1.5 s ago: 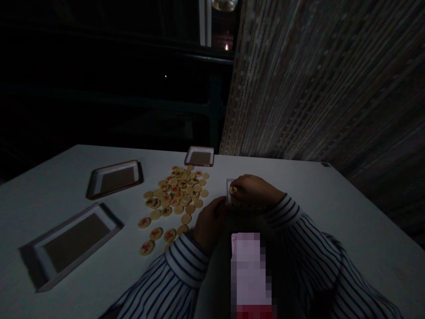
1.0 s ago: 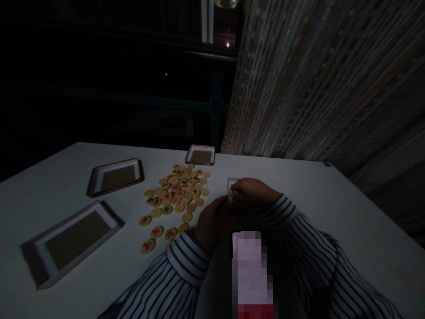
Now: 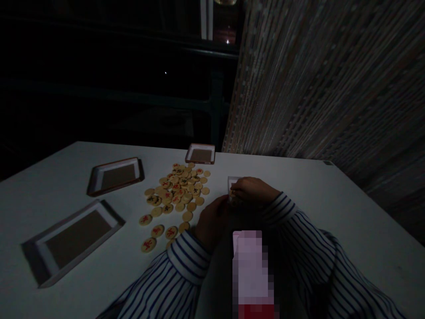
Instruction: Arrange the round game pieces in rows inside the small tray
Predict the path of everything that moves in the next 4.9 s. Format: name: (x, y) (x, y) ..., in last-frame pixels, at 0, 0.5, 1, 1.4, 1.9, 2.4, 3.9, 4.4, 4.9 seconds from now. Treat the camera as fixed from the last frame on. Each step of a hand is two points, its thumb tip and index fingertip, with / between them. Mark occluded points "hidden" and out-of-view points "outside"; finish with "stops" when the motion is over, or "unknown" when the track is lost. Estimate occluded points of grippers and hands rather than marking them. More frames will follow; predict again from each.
right hand: (236, 193)/(236, 196) (235, 194)/(235, 197) (236, 195)/(235, 198) (236, 196)/(237, 198) (235, 194)/(237, 197) (236, 195)/(237, 198) (267, 206)/(268, 190) (263, 212)/(264, 194) (264, 209)/(261, 197)

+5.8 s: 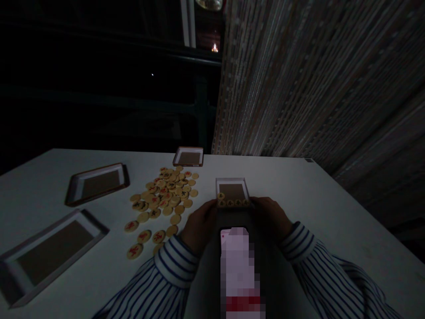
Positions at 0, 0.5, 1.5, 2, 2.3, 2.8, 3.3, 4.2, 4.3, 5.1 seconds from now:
left hand: (217, 209)/(220, 201) (217, 208)/(220, 201) (217, 206)/(218, 202) (199, 193)/(199, 192) (175, 193)/(176, 191) (144, 195)/(148, 193) unknown
right hand: (252, 208)/(248, 199) (250, 207)/(247, 199) (251, 208)/(248, 199) (254, 203)/(252, 197) (255, 203)/(252, 197) (239, 195)/(236, 190) (231, 219)/(227, 215) (238, 219)/(235, 217) (238, 219)/(235, 216) (233, 223)/(231, 223)

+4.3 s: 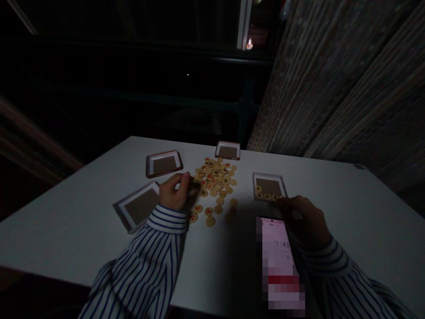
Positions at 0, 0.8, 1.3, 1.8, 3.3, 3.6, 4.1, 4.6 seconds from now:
left hand: (188, 175)/(193, 182) (169, 168)/(180, 180) (172, 169)/(180, 175) (177, 169)/(181, 171) (188, 182)/(191, 178) (191, 185)/(194, 180) stops
right hand: (281, 207)/(278, 204) (274, 210)/(271, 211) (272, 211)/(269, 211) (269, 209)/(265, 208) (234, 199)/(230, 200) (230, 200)/(228, 201) (226, 199)/(225, 201) (224, 200)/(225, 202)

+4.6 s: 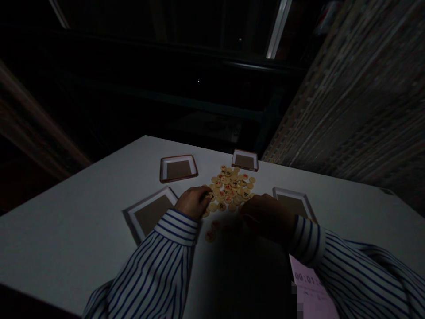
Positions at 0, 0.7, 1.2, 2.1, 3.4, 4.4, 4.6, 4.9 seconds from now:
left hand: (209, 198)/(212, 191) (202, 195)/(204, 190) (200, 199)/(203, 194) (201, 197)/(203, 191) (202, 197)/(206, 192) (200, 198)/(203, 192) (197, 197)/(200, 192) (194, 196)/(197, 190)
right hand: (247, 218)/(246, 219) (246, 217)/(244, 217) (248, 214)/(243, 213) (222, 199)/(222, 197) (239, 203)/(239, 203) (225, 195)/(226, 193) (215, 195)/(215, 193) (203, 197)/(205, 196)

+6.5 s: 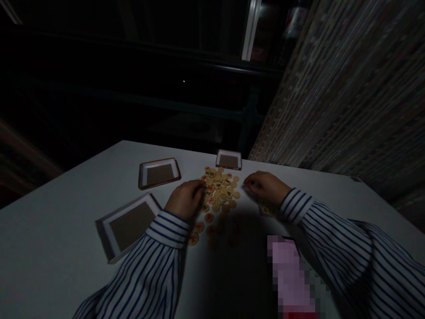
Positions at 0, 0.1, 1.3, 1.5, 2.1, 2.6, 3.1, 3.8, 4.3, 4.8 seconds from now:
round wooden game piece with red character: hidden hidden (223, 192) (231, 195) hidden hidden hidden hidden hidden hidden
round wooden game piece with red character: hidden hidden hidden hidden hidden hidden hidden hidden (219, 192) (207, 195)
left hand: (201, 189)/(205, 184) (198, 190)/(203, 185) (201, 190)/(205, 186) (200, 190)/(205, 186) (198, 190)/(202, 186) (197, 191)/(201, 188) (196, 192)/(200, 188) (196, 191)/(200, 187) (197, 192)/(201, 188) (209, 202)/(210, 191)
right hand: (249, 186)/(243, 184) (238, 195)/(232, 193) (224, 196)/(219, 190) (231, 201)/(228, 194) (245, 213)/(242, 209) (242, 211)/(239, 207) (223, 206)/(223, 203) (222, 204)/(223, 204) (222, 195)/(218, 193) (213, 193)/(209, 193)

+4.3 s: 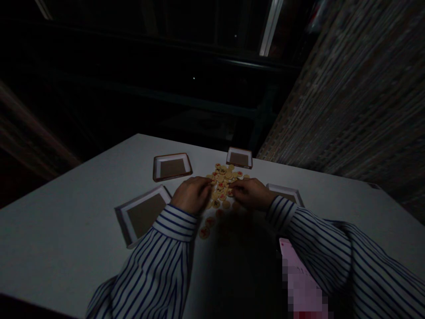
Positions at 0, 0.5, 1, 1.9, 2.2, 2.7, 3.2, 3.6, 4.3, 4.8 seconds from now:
round wooden game piece with red character: (231, 189) (220, 190) (208, 204) (209, 213) stops
left hand: (209, 187)/(213, 183) (221, 197)/(222, 187) (209, 206)/(212, 201) (207, 217)/(214, 211) (207, 218)/(215, 208) (209, 200)/(212, 193) (209, 197)/(212, 191) (209, 197)/(212, 192) (214, 194)/(216, 190) (214, 194)/(217, 191)
right hand: (233, 192)/(229, 190) (225, 189)/(221, 189) (228, 191)/(227, 190) (246, 189)/(243, 188) (243, 193)/(240, 188) (239, 195)/(238, 191) (232, 198)/(231, 196) (232, 201)/(231, 200) (246, 204)/(242, 199) (245, 201)/(243, 198)

